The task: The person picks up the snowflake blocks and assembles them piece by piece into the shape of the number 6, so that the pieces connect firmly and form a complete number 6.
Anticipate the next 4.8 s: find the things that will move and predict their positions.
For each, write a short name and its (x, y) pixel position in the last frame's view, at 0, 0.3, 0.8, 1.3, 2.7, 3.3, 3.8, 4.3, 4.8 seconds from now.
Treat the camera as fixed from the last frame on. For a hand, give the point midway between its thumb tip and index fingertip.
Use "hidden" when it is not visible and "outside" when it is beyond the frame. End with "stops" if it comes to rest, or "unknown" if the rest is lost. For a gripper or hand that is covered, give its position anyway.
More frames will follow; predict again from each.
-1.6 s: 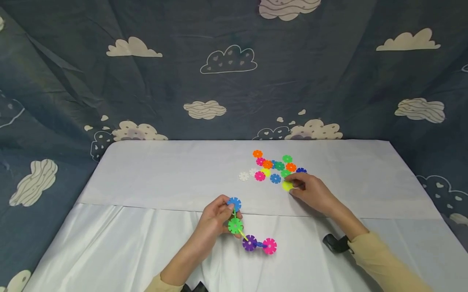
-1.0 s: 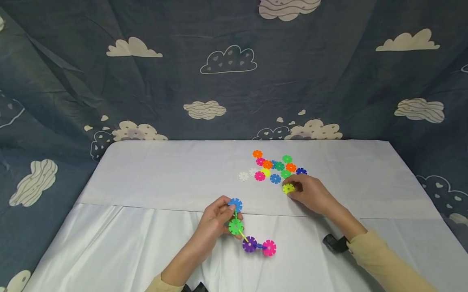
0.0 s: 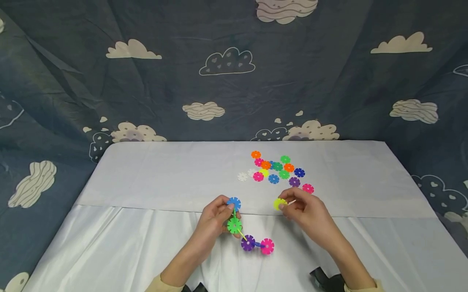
multicolored snowflake block chain: (242, 235) (242, 234) (244, 238) (247, 244) (250, 246) (243, 236) (237, 232) (233, 232) (234, 228)
yellow snowflake block: (280, 204) (275, 202) (262, 204) (257, 206) (254, 207) (240, 199) (237, 198) (235, 199) (233, 195)
left hand: (242, 206) (242, 205) (245, 206) (251, 211) (253, 215) (242, 207) (239, 205) (236, 205) (235, 203)
right hand: (286, 202) (279, 200) (269, 201) (265, 203) (261, 203) (291, 189) (314, 183) (311, 188) (311, 191)

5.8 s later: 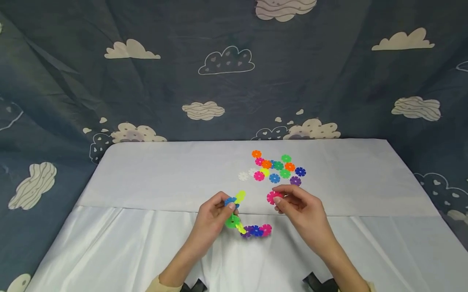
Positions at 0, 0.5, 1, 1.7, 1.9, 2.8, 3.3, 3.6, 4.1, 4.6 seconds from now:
multicolored snowflake block chain: (240, 228) (244, 234) (244, 237) (243, 238) (246, 237) (240, 245) (240, 247) (238, 245) stops
yellow snowflake block: (241, 196) (249, 204) (251, 210) (252, 212) (253, 211) (246, 218) (236, 218) stops
pink snowflake block: (274, 198) (265, 201) (262, 206) (262, 208) (262, 205) (251, 209) (240, 207) stops
left hand: (242, 205) (250, 211) (251, 215) (252, 216) (254, 215) (255, 210) (248, 209) (245, 208) stops
right hand: (280, 195) (272, 199) (269, 204) (267, 207) (267, 203) (261, 207) (269, 204) (289, 192) (301, 180) (299, 184)

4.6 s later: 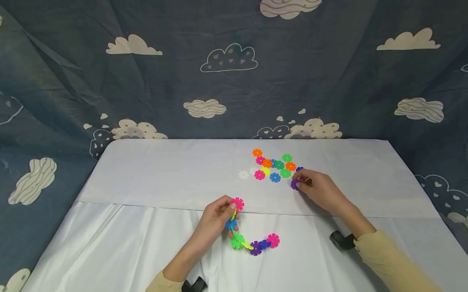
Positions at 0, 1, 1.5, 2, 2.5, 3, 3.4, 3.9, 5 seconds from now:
multicolored snowflake block chain: (238, 242) (243, 238) (248, 244) (249, 251) (251, 253) (248, 255) (246, 257) (248, 258) (246, 261)
yellow snowflake block: (234, 215) (236, 215) (240, 217) (241, 222) (243, 222) (241, 224) (239, 227) stops
pink snowflake block: (238, 204) (239, 203) (243, 205) (245, 211) (247, 212) (246, 213) (244, 216) stops
purple snowflake block: (296, 184) (279, 199) (263, 202) (257, 207) (258, 208) (257, 211) (254, 214) stops
left hand: (245, 205) (247, 204) (251, 207) (254, 212) (254, 214) (254, 214) (253, 216) stops
right hand: (300, 183) (284, 194) (271, 202) (266, 207) (267, 206) (266, 207) (262, 214) (264, 212) (262, 216)

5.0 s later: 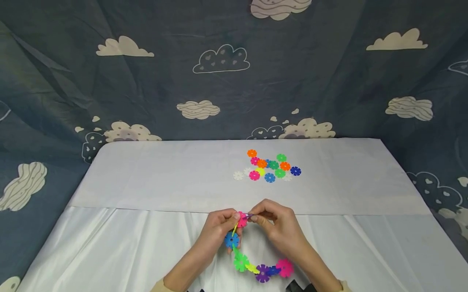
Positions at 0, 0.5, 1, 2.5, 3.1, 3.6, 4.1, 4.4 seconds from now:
multicolored snowflake block chain: (241, 262) (236, 248) (234, 244) stops
yellow snowflake block: (235, 230) (229, 222) (227, 218) stops
pink snowflake block: (241, 219) (233, 212) (230, 208) stops
purple snowflake block: (249, 217) (243, 208) (239, 202) (235, 200) (236, 200) stops
dark blue snowflake block: (295, 170) (295, 170) (294, 170) (297, 183) (296, 186) (299, 186) (302, 189) (302, 192)
left hand: (249, 219) (243, 212) (239, 208) (235, 206) (235, 207) stops
right hand: (256, 216) (268, 206) (299, 174) (303, 185) (301, 186) (302, 187) (304, 190) (304, 193)

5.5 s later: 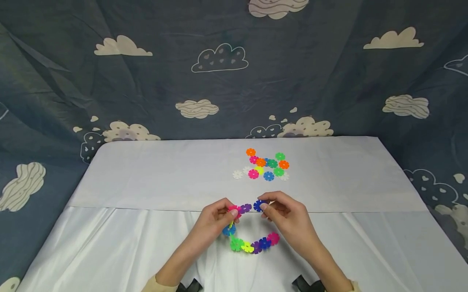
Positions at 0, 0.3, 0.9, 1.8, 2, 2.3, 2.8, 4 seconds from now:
yellow snowflake block: (231, 224) (232, 226) (230, 228) (228, 232) (225, 233) stops
pink snowflake block: (234, 212) (235, 214) (234, 214) (230, 224) (227, 224) stops
purple snowflake block: (245, 208) (246, 211) (244, 212) (236, 215) (232, 215) stops
dark blue snowflake block: (260, 206) (256, 208) (253, 211) (241, 206) (237, 205) stops
green snowflake block: (279, 172) (279, 172) (279, 172) (279, 172) (279, 172) (279, 172) (279, 172) (278, 186)
right hand: (266, 203) (262, 206) (259, 208) (252, 206) (254, 205) (268, 196) (290, 171) (284, 185)

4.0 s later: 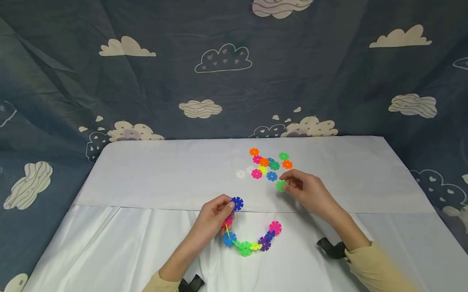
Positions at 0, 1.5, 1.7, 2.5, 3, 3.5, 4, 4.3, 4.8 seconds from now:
yellow snowflake block: (227, 230) (233, 238) stops
pink snowflake block: (227, 221) (232, 228) (232, 230) (230, 231) (225, 230) stops
purple snowflake block: (232, 213) (238, 220) (238, 222) hidden hidden hidden hidden hidden hidden
dark blue snowflake block: (237, 204) (241, 210) (241, 212) (236, 212) (231, 211) stops
green snowflake block: (282, 186) (252, 208) (252, 211) (247, 208) (240, 206) stops
light blue snowflake block: (272, 176) (272, 176) (272, 176) (272, 176) (272, 176) (272, 176) (272, 176) (274, 178) (275, 186)
left hand: (243, 205) (248, 212) (248, 214) (246, 212) (240, 211) stops
right hand: (288, 185) (260, 208) (259, 211) (260, 203) (275, 188) (281, 171) (276, 176) (277, 179) (281, 185)

